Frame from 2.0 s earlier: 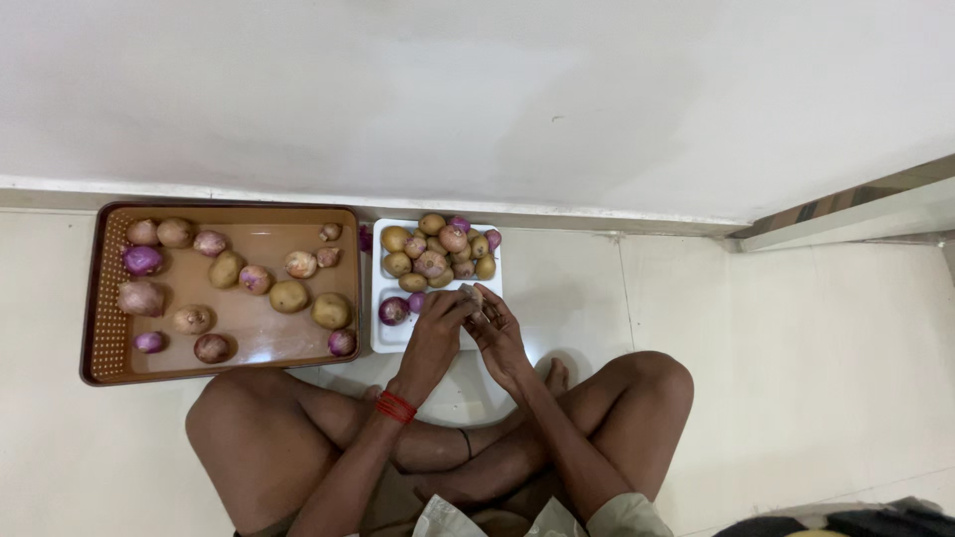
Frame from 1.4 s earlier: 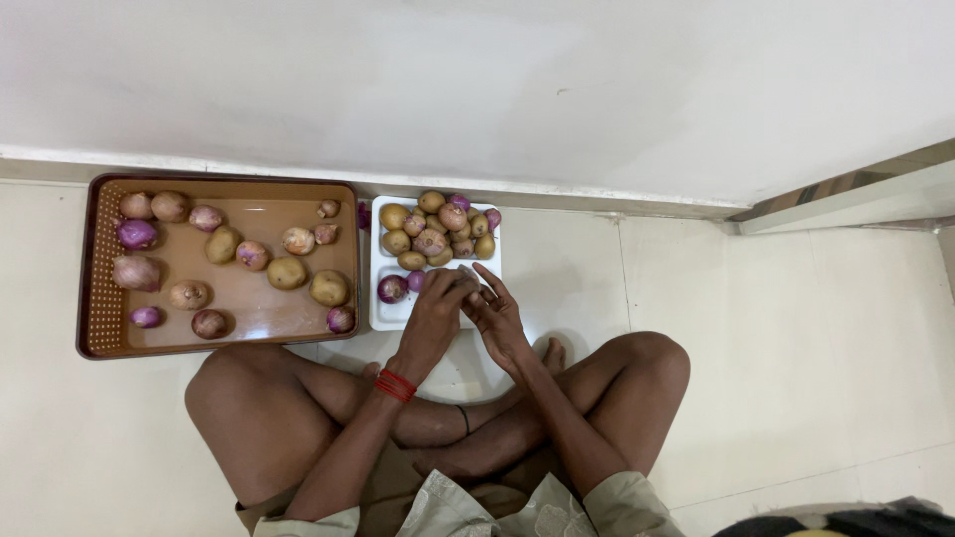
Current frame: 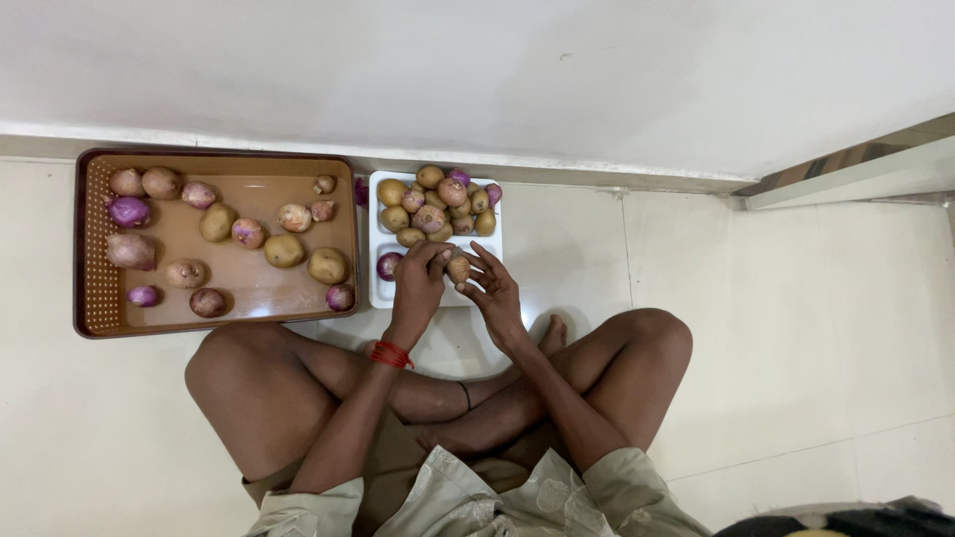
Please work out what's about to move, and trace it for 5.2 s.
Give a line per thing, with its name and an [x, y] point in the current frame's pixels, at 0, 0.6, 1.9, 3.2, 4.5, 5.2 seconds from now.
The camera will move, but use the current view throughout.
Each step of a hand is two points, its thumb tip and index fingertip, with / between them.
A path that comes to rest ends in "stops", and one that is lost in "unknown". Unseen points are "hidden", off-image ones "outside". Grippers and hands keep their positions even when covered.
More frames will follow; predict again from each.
small tan onion: [458, 268] [484, 251] [472, 267] stops
small grey cloth: [446, 257] [439, 263] [462, 255] [467, 259] [474, 265] [477, 268]
left hand: [446, 252]/[449, 248] [454, 269]/[445, 251] [458, 266]/[470, 246] [462, 271]/[473, 253] [469, 290]/[485, 268] [469, 291]/[485, 270]
right hand: [458, 287]/[472, 244] [502, 256]/[488, 242] [485, 268]/[472, 255] [486, 266]/[469, 252] [487, 266]/[471, 252] [489, 265]/[476, 266]

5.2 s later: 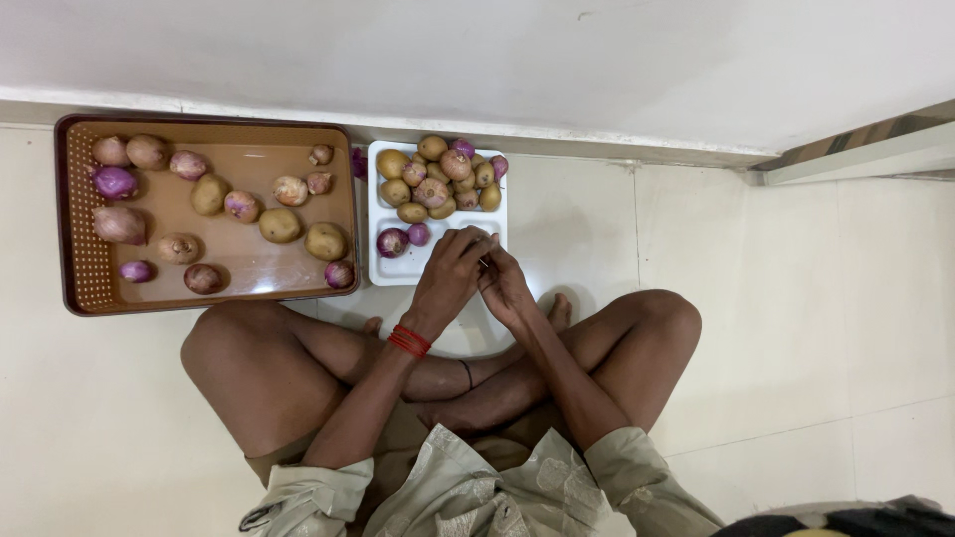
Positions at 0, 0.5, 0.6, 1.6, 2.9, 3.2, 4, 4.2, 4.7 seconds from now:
small grey cloth: [482, 242] [473, 233] [460, 230] [460, 232] [479, 234] [466, 230] [458, 230] [469, 235] [473, 237]
left hand: [473, 265]/[490, 244] [471, 243]/[479, 227] [460, 238]/[470, 222] [459, 235]/[468, 221] [470, 267]/[492, 235] [465, 244]/[476, 221] [459, 235]/[469, 220] [467, 250]/[481, 234] [466, 263]/[484, 240]
right hand: [494, 238]/[481, 239] [498, 232]/[476, 236] [496, 236]/[473, 239] [497, 233]/[471, 231] [499, 236]/[486, 219] [489, 239]/[478, 220] [481, 245]/[475, 226] [476, 248]/[486, 213] [478, 254]/[500, 206]

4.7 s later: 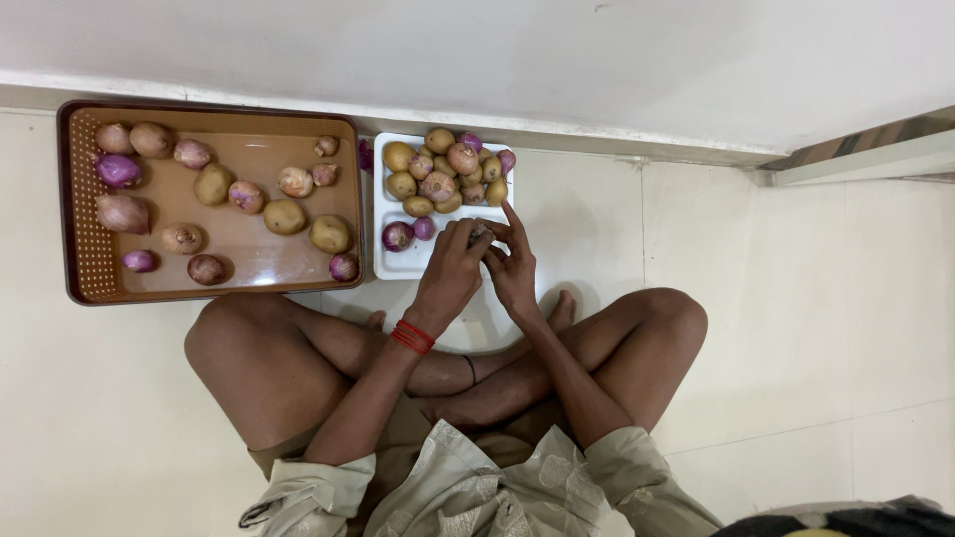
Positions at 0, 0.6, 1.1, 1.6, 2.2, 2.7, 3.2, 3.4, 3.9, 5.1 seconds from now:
left hand: [471, 258]/[489, 236] [465, 245]/[477, 222] [461, 233]/[474, 218] [462, 224]/[468, 216] [469, 245]/[482, 231] [472, 268]/[493, 238] [469, 262]/[490, 235] [461, 236]/[472, 216] [459, 252]/[472, 218] [466, 259]/[490, 239]
right hand: [482, 250]/[505, 202] [481, 252]/[497, 205] [478, 252]/[496, 207] [475, 251]/[493, 209] [477, 246]/[480, 222] [482, 251]/[487, 226] [480, 251]/[488, 227] [474, 253]/[485, 232] [474, 250]/[485, 226] [481, 254]/[491, 204]

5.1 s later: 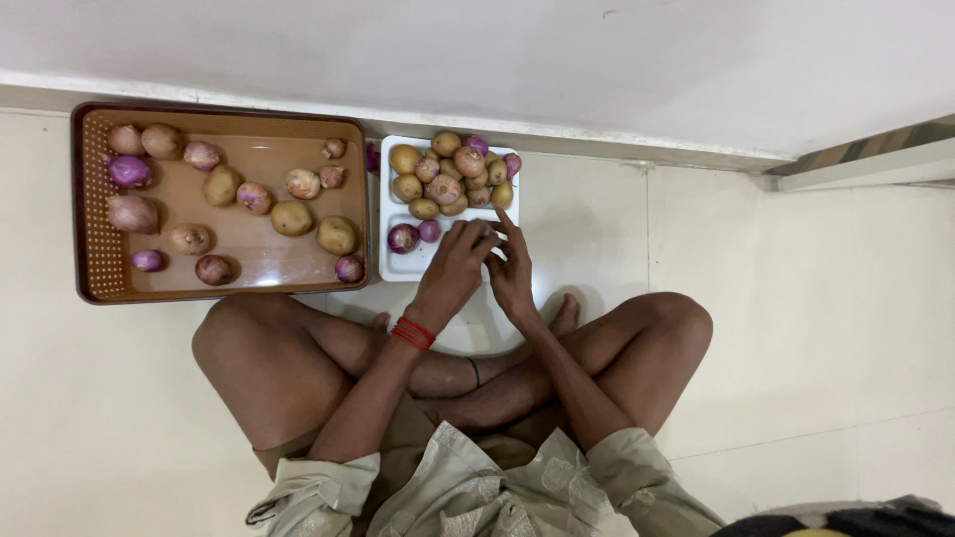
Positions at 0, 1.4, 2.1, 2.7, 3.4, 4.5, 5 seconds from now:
small grey cloth: [488, 236] [488, 232] [483, 230] [470, 226] [470, 227] [479, 259] [462, 233]
left hand: [473, 261]/[496, 242] [474, 268]/[496, 245] [477, 247]/[490, 232] [468, 232]/[480, 217] [466, 236]/[476, 220] [478, 245]/[486, 249] [451, 218]/[462, 219]
right hand: [487, 257]/[498, 208] [484, 255]/[486, 224] [499, 240]/[493, 218] [495, 241]/[481, 224] [506, 239]/[483, 235] [493, 241]/[502, 213] [483, 244]/[485, 220]

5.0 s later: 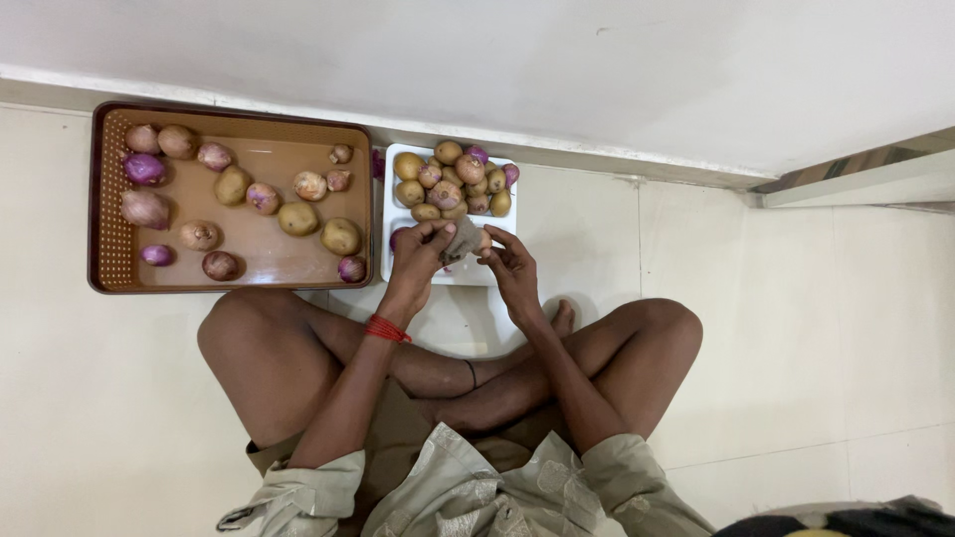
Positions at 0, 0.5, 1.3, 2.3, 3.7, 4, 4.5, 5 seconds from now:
small tan onion: [482, 240] [492, 236] [445, 234] [398, 212] stops
small grey cloth: [463, 239] [441, 232] [394, 199] [348, 201] [353, 177] [357, 176] [408, 187] [464, 200]
yellow-brown potato: [231, 185] [231, 185] [231, 185] [231, 185] [181, 171] [169, 164] [364, 188] [481, 211]
left hand: [452, 224]/[462, 225] [439, 227]/[442, 220] [395, 199]/[393, 181] [358, 191]/[350, 179] [357, 182]/[349, 168] [362, 183]/[354, 165] [390, 213]/[385, 194] [461, 217]/[459, 183]
right hand: [483, 251]/[485, 227] [512, 232]/[490, 228] [448, 244]/[451, 222] [424, 203]/[406, 186] [200, 197]/[179, 158] [186, 187]/[155, 137] [387, 185]/[362, 168] [500, 209]/[478, 202]

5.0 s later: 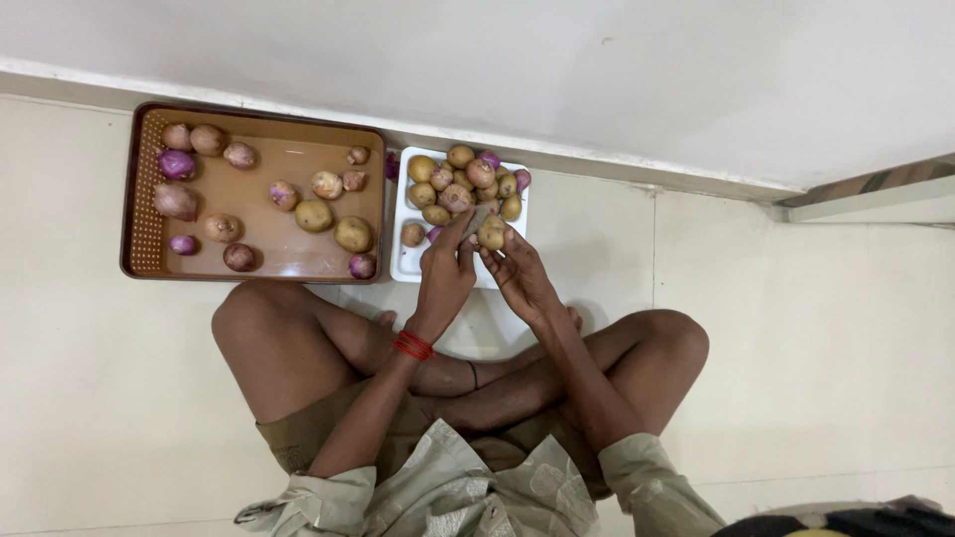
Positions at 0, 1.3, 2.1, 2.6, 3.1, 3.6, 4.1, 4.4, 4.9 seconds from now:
small grey cloth: [475, 222] [487, 228] [475, 221] [478, 221] [475, 225] [488, 226] [496, 226] [481, 218] [473, 223]
left hand: [471, 238]/[470, 206] [480, 245]/[496, 217] [474, 233]/[485, 205] [475, 236]/[487, 211] [475, 240]/[484, 213] [484, 246]/[498, 219] [495, 250]/[509, 224] [483, 234]/[493, 206] [475, 218]/[485, 199]

